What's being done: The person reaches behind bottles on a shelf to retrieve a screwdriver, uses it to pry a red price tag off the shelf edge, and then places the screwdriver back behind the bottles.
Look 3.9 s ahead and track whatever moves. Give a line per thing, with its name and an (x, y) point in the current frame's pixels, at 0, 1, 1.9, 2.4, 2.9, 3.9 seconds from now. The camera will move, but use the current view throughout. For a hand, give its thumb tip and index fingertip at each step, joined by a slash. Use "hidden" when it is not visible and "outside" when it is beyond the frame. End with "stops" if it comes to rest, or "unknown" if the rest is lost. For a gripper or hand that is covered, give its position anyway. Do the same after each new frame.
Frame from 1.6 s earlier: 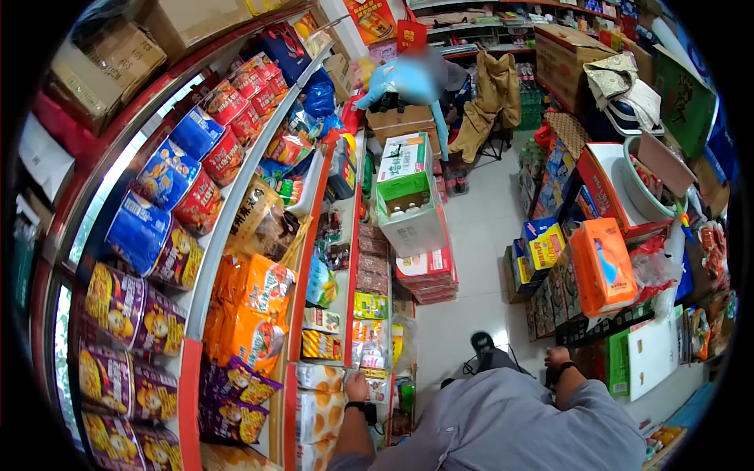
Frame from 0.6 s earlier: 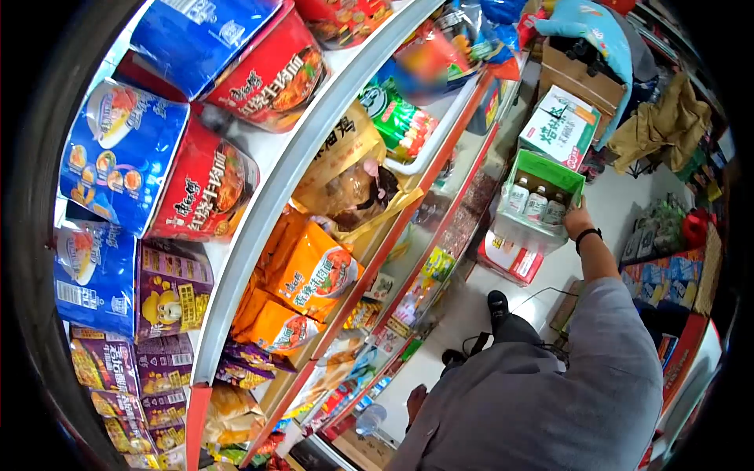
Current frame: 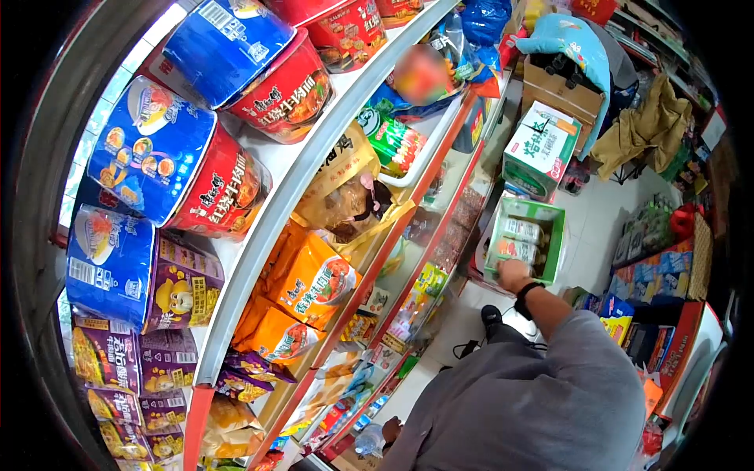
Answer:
open green carton of bottles: (524, 240) (521, 219) (517, 200) (512, 204) hidden hidden
left hand: (403, 415)/(399, 416) (417, 410)/(416, 407) (418, 417)/(417, 418) (412, 404)/(414, 405) (415, 398)/(417, 397) (392, 444)/(399, 442)
right hand: (501, 272)/(504, 268) (494, 246)/(495, 238) (497, 215)/(500, 206) (505, 243)/(513, 212) (456, 266)/(458, 255) (416, 353)/(415, 348)

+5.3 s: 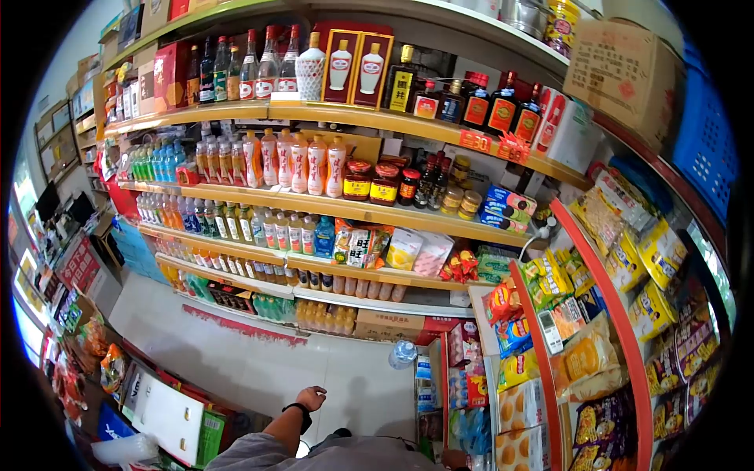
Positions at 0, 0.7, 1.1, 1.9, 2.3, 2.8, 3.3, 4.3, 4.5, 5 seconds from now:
left hand: (323, 395)/(323, 391) (314, 408)/(311, 405) (345, 343)/(342, 342) (334, 371)/(332, 373) (335, 358)/(332, 362) (334, 373)/(329, 374) (354, 311)/(334, 295) (391, 184)/(434, 209) (389, 199)/(440, 242) (402, 182)/(459, 233)
right hand: (436, 453)/(445, 453) (441, 354)/(444, 356) (452, 242)/(456, 238) (454, 226)/(462, 217) stops

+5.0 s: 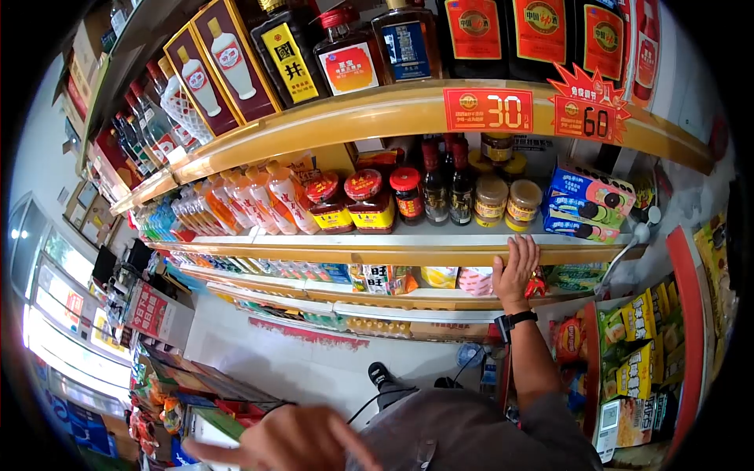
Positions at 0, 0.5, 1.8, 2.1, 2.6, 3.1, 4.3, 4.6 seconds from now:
left hand: (177, 431)/outside (284, 395)/(376, 396) (323, 385)/(292, 341) (326, 354)/(307, 321) (346, 324)/(338, 329) (372, 375)/(368, 376) (388, 365)/(385, 365) (388, 366)/(385, 366)

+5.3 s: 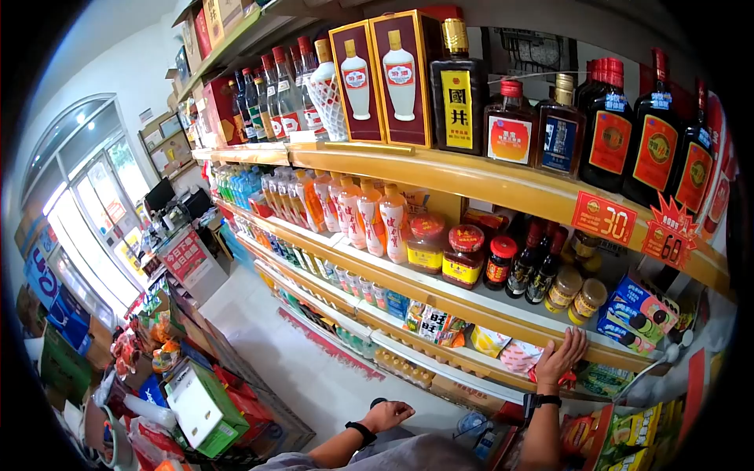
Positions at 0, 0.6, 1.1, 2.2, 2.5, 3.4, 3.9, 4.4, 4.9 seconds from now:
left hand: (412, 408)/(408, 407) (412, 408)/(409, 407) (377, 363)/(391, 371) (402, 371)/(421, 360) (383, 368)/(406, 352) (375, 389)/(407, 370) (343, 362)/(385, 356) (331, 354)/(352, 326) (355, 395)/(354, 358)

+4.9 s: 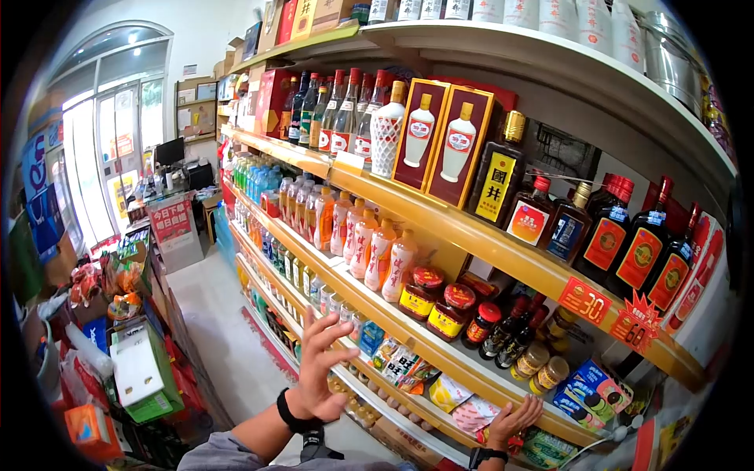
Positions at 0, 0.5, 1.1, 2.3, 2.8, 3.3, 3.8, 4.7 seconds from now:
red price tag marked 70 with white back: (350, 160) (350, 160) (350, 160) (350, 160) (350, 160) (349, 161) (312, 166) (291, 182)
left hand: (357, 398)/(365, 363) (270, 309)/(313, 278) (267, 289)/(283, 281) (236, 164)/(255, 147) (279, 165)/(279, 142) (288, 164)/(291, 144) (278, 167)/(282, 154) (273, 172)/(275, 176)
right hand: (512, 399)/(530, 391) (511, 399)/(527, 390) (510, 397)/(526, 388) (365, 251)/(406, 224) (323, 179)/(345, 165) (343, 151)/(346, 146) (311, 161)/(302, 148) (290, 173)/(297, 172)

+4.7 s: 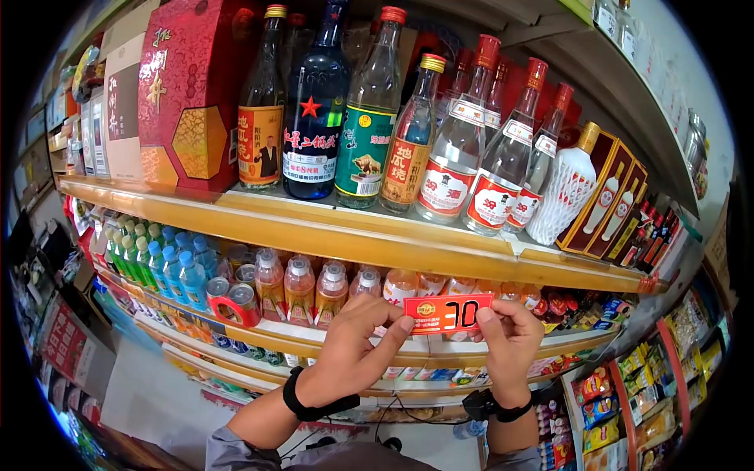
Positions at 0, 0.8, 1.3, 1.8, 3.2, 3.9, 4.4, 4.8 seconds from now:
red price tag marked 70 with white back: (448, 314) (444, 319) (659, 219) (655, 201) (657, 133) hidden hidden hidden
red price tag marked 80: hidden hidden hidden hidden hidden hidden (643, 131) (613, 101)
left hand: (409, 322)/(403, 322) (389, 334)/(399, 324) (394, 342)/(398, 333) (402, 346)/(402, 334) (391, 359)/(392, 346) (384, 362)/(384, 352) (377, 357)/(378, 348) unknown
right hand: (481, 312)/(483, 300) (504, 324)/(505, 315) (657, 269)/(669, 268) (658, 243)/(669, 237) (672, 158)/(674, 147) (650, 169)/(649, 161) (659, 149)/(660, 146) (634, 117)/(633, 112)

